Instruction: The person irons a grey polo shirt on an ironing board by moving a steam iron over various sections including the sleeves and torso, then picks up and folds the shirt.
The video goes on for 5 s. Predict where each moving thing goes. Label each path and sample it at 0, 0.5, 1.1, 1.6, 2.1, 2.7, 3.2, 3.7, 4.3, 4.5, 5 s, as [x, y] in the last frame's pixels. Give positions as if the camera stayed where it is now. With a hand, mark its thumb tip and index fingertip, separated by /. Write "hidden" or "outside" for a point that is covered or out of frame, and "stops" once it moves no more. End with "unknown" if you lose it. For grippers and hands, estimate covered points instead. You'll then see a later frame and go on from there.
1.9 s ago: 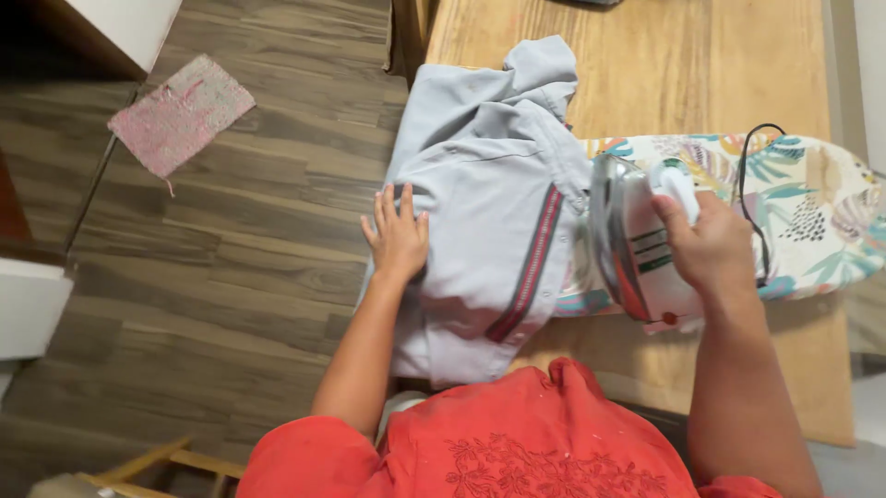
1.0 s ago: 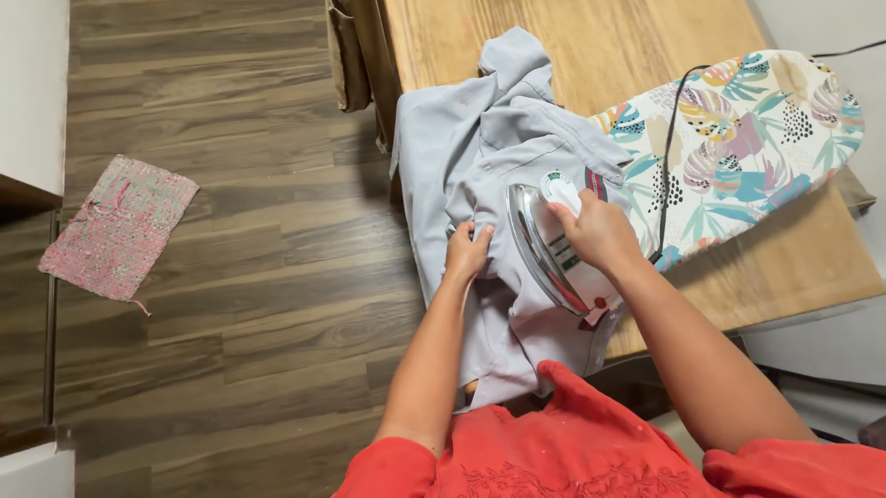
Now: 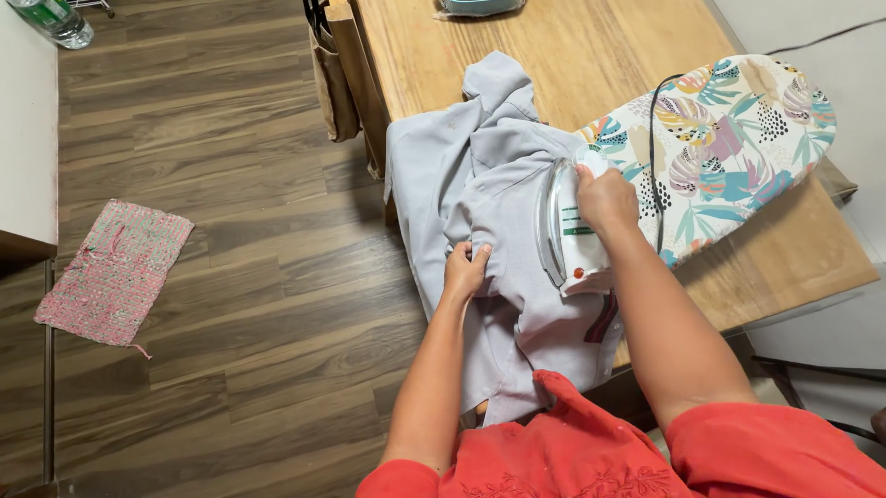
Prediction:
grey shirt with red stripe: [498, 228] [500, 228] [491, 229] [498, 225] [502, 225] [487, 225] [498, 227] [503, 230] [517, 232] [516, 230] [492, 248]
white steam iron: [577, 221] [575, 234] [550, 244] [581, 232] [578, 221] [557, 258] [577, 250] [594, 228] [717, 247] [740, 216] [753, 179]
left hand: [488, 248]/[477, 249] [488, 248]/[477, 250] [490, 248]/[477, 250] [490, 247]/[478, 248] [491, 246]/[480, 248] [490, 246]/[479, 248] [491, 246]/[482, 248] [490, 248]/[481, 251] [475, 250]/[464, 257] [461, 248]/[451, 258] [463, 295]/[444, 304]
right hand: [580, 172]/[605, 188] [569, 186]/[597, 197] [536, 198]/[563, 201] [581, 179]/[605, 192] [575, 174]/[600, 188] [536, 210]/[561, 211] [559, 199]/[584, 205] [584, 177]/[609, 189] [696, 199]/[716, 206] [714, 173]/[737, 180] [611, 185]/[616, 164]

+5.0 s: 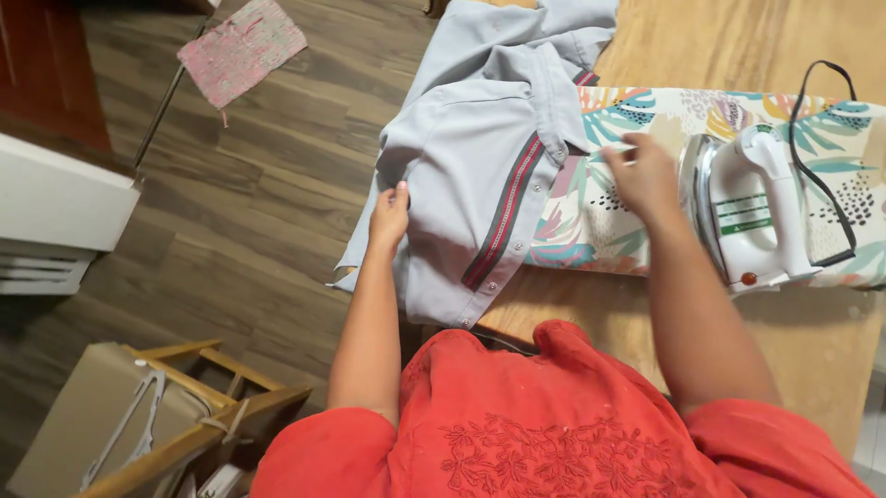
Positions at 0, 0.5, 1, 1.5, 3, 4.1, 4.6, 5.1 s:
grey shirt with red stripe: [473, 166] [507, 139] [496, 158] [487, 141] [544, 123] [497, 99] [493, 93] [501, 102]
white steam iron: [750, 212] [750, 212] [750, 212] [750, 212] [754, 210] [498, 158] [458, 155] [507, 212]
left hand: [405, 183]/[393, 187] [449, 125]/[437, 132] [380, 242]/[354, 233] [352, 250]/[371, 223] [572, 264]/[585, 228] [429, 102]/[426, 103] stops
right hand: [609, 149]/[635, 131] [654, 65]/[656, 45] [542, 295]/[543, 294] [560, 237]/[541, 219] [771, 162]/[804, 175] [534, 119]/[563, 140] [494, 122]/[521, 144] [540, 176]/[575, 192]

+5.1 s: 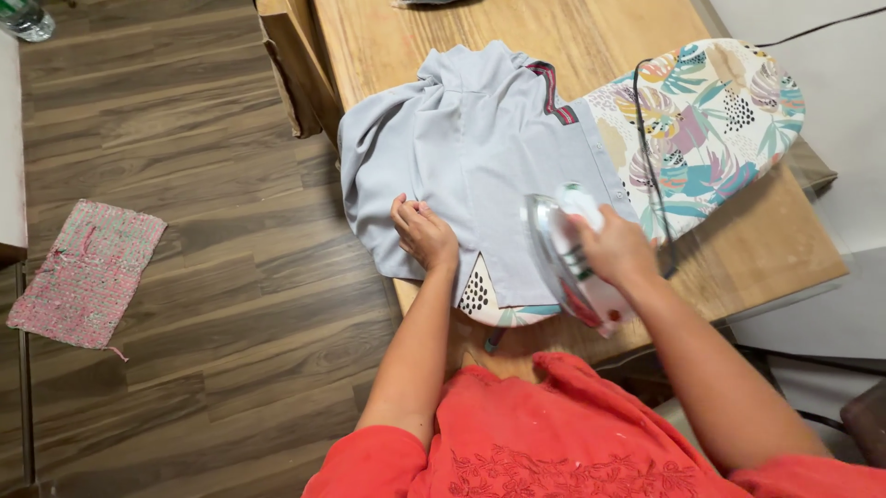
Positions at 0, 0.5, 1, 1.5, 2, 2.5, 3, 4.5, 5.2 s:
grey shirt with red stripe: [473, 173] [473, 173] [473, 173] [473, 173] [502, 181] [528, 177] [547, 172] stops
white steam iron: [581, 260] [612, 246] [602, 195] [600, 190] [625, 206] [667, 245] [687, 247] [574, 219] [647, 257]
left hand: [425, 205]/[419, 205] [526, 238]/[518, 209] [520, 245]/[514, 210] [527, 259]/[521, 224] [525, 285]/[501, 287] [521, 280]/[508, 294] [522, 283]/[510, 294] [466, 254]/[432, 255] [504, 249]/[492, 251]
right hand: [573, 217]/[598, 213] [603, 202]/[630, 204] [599, 152]/[623, 163] [586, 144]/[609, 148] [572, 165]/[583, 161] [600, 223]/[611, 210] [633, 240]/[642, 221] [541, 179]/[558, 185] [610, 235]/[620, 229]

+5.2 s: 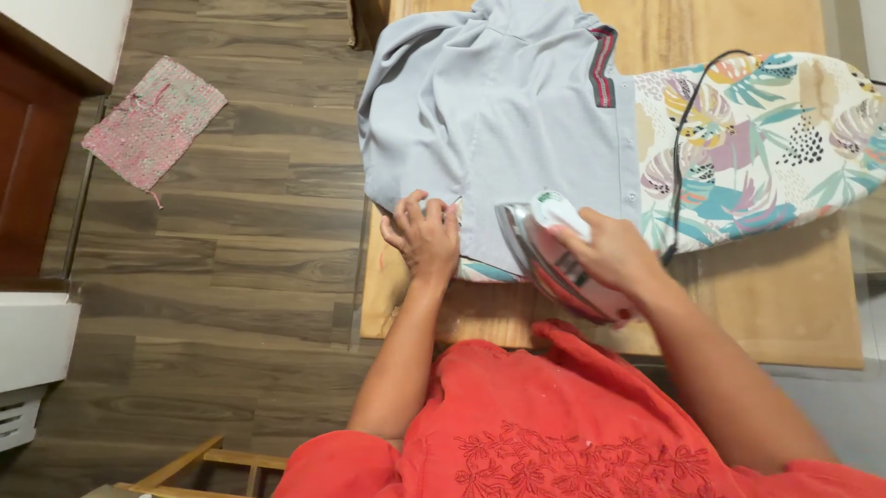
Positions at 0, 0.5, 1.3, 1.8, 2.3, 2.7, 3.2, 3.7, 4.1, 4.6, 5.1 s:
grey shirt with red stripe: [501, 131] [523, 129] [552, 102] [554, 100] [550, 114] [542, 129] [509, 123] [479, 104] [472, 100] [476, 117] [478, 122]
white steam iron: [568, 259] [656, 250] [716, 221] [648, 164] [662, 164] [705, 190] [589, 255] [538, 199] [516, 184] [576, 209] [597, 205]
left hand: [454, 210]/[442, 208] [468, 215]/[455, 218] [458, 211]/[447, 217] [469, 198]/[455, 210] [474, 189]/[459, 205] [467, 154]/[436, 145] [442, 113]/[431, 119] [437, 114]/[431, 118] stops
right hand: [559, 227]/[581, 226] [657, 227]/[671, 221] [734, 206]/[736, 207] [653, 141]/[667, 135] [669, 142]/[684, 135] [709, 152]/[718, 151] [590, 209]/[612, 216] [534, 133]/[559, 147] [508, 122]/[534, 139] [576, 142]/[601, 156] [619, 139]/[641, 164]

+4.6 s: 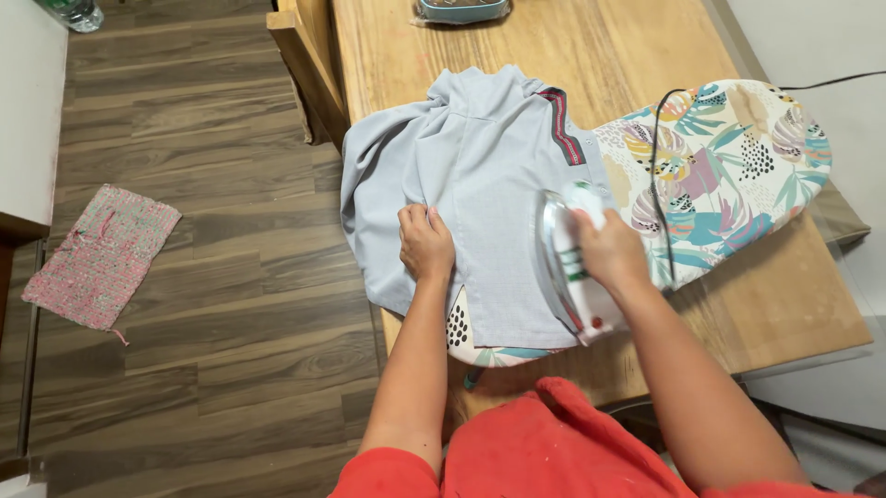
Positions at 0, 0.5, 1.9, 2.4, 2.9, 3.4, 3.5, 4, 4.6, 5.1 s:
grey shirt with red stripe: [478, 205] [479, 207] [476, 209] [478, 201] [522, 209] [510, 208] [501, 210] [493, 206] [509, 214] [501, 217]
white steam iron: [581, 263] [596, 254] [547, 269] [523, 273] [691, 241] [687, 175] stops
left hand: [433, 210]/[427, 212] [434, 211]/[428, 214] [436, 210]/[429, 213] [435, 210]/[429, 212] [459, 219]/[448, 213] [426, 315]/[410, 307] [409, 315]/[398, 309] [369, 300]/[362, 278] [386, 303]/[374, 305] [337, 285]/[334, 286]
right hand: [575, 210]/[596, 215] [608, 198]/[630, 213] [540, 218]/[562, 230] [514, 234]/[535, 239] [720, 200]/[730, 205] [730, 141]/[753, 125] [691, 178]/[706, 157] [619, 281]/[607, 272] [650, 282]/[660, 275] [648, 258]/[651, 255]

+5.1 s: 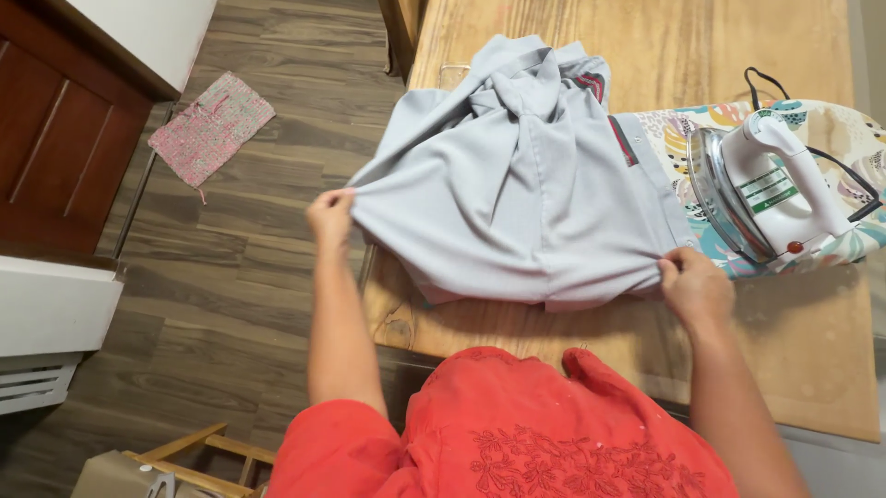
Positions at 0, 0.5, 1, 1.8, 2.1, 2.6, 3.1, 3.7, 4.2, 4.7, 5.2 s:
grey shirt with red stripe: [526, 180] [510, 221] [513, 214] [508, 216] [504, 222] stops
white steam iron: [764, 190] [764, 190] [764, 190] [764, 190] [764, 190] [747, 193] [551, 269] [556, 222] [585, 244] [574, 212] [593, 213]
left hand: [352, 193]/[350, 194] [362, 267]/[350, 262] [374, 164]/[371, 170] [429, 145]/[419, 142] [555, 207]/[553, 175] [437, 227]/[409, 201] [423, 207]/[405, 186] [419, 206]/[402, 183] [420, 205]/[415, 170] [467, 207]/[458, 176] [467, 210]/[459, 179]
right hand: [659, 262]/[665, 261] [636, 270]/[647, 268] [643, 218]/[652, 222] [648, 110]/[650, 107] [718, 128]/[762, 110] [747, 144]/[777, 156] [527, 226]/[556, 225] [516, 169]/[547, 164] [549, 195]/[579, 193] [552, 163]/[580, 167] [578, 158]/[609, 163]

